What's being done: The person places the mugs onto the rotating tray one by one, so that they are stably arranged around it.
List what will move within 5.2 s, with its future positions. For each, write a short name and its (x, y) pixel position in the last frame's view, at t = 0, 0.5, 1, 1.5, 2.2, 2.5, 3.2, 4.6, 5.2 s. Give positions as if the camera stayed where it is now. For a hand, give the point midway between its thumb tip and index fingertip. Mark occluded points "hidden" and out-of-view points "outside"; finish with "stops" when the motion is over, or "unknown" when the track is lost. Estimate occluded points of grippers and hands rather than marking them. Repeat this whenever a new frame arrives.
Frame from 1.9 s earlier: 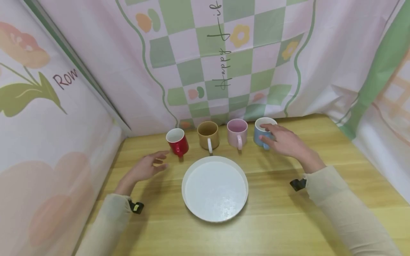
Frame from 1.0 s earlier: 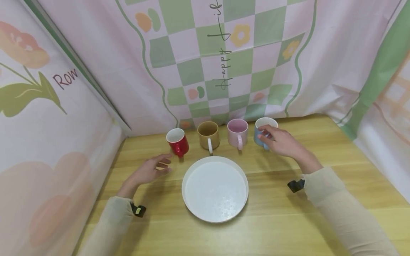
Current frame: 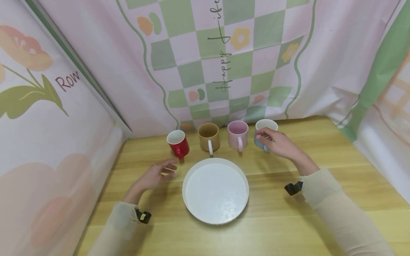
left hand: (186, 168) (188, 170) (190, 172) (191, 173) (192, 175) stops
right hand: (265, 135) (262, 136) (262, 136) (261, 138) (258, 139) (257, 139) (254, 140) (248, 143) (249, 143)

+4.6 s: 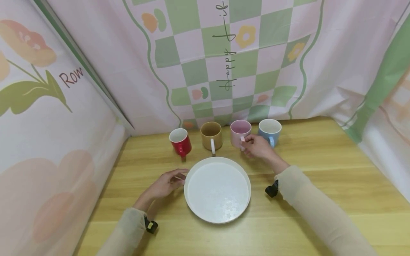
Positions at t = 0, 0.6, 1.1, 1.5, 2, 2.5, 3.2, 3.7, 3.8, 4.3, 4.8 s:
pink mug: (241, 133) (241, 134) (241, 133) (242, 133) (240, 134) (239, 135) (238, 137) (235, 139) (234, 140) (226, 146) (219, 151)
right hand: (251, 143) (252, 142) (253, 143) (254, 143) (254, 143) (254, 144) (254, 147) (252, 151) (251, 152) (246, 157) (240, 164)

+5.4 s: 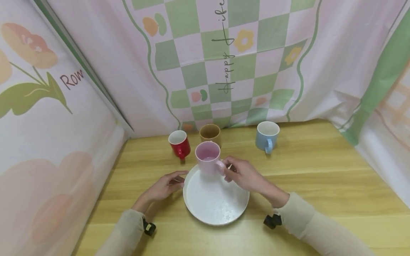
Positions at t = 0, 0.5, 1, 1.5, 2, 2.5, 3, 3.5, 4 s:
pink mug: (208, 158) (203, 163) (199, 170) stops
right hand: (231, 170) (226, 176) (223, 180) (222, 182) (221, 182) (220, 177) (222, 170) (222, 166) (221, 163)

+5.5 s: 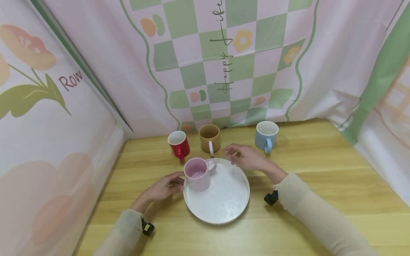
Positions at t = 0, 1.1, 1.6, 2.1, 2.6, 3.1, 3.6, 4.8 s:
right hand: (234, 154) (248, 149) (253, 148) (259, 146) (265, 144) (270, 142) (274, 141) (280, 142)

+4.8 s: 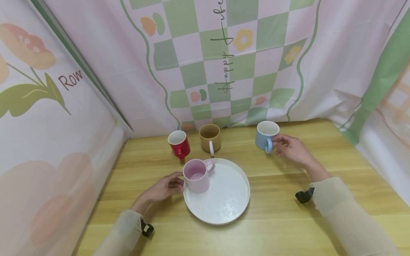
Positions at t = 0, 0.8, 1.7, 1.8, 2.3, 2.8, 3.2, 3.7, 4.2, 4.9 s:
light blue mug: (267, 135) (267, 135) (268, 135) (268, 135) (268, 135) (266, 136) (262, 137) (258, 137) (255, 138) (250, 140)
right hand: (281, 142) (276, 146) (280, 147) (281, 147) (282, 147) (281, 146) (279, 146) (275, 147) (273, 148) (270, 151)

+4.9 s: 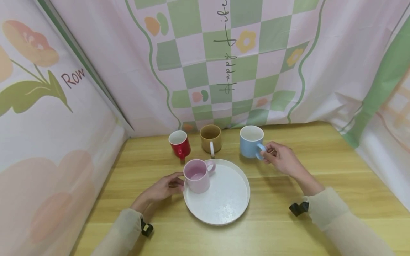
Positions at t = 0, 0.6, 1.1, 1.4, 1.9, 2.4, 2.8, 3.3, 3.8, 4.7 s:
light blue mug: (251, 142) (248, 144) (244, 147) (241, 150) (237, 153) (233, 157) (230, 160) (227, 163) (225, 169) (221, 169)
right hand: (270, 153) (268, 155) (265, 159) (264, 161) (261, 164) (258, 168) (255, 171) (252, 175) (251, 180) (247, 180)

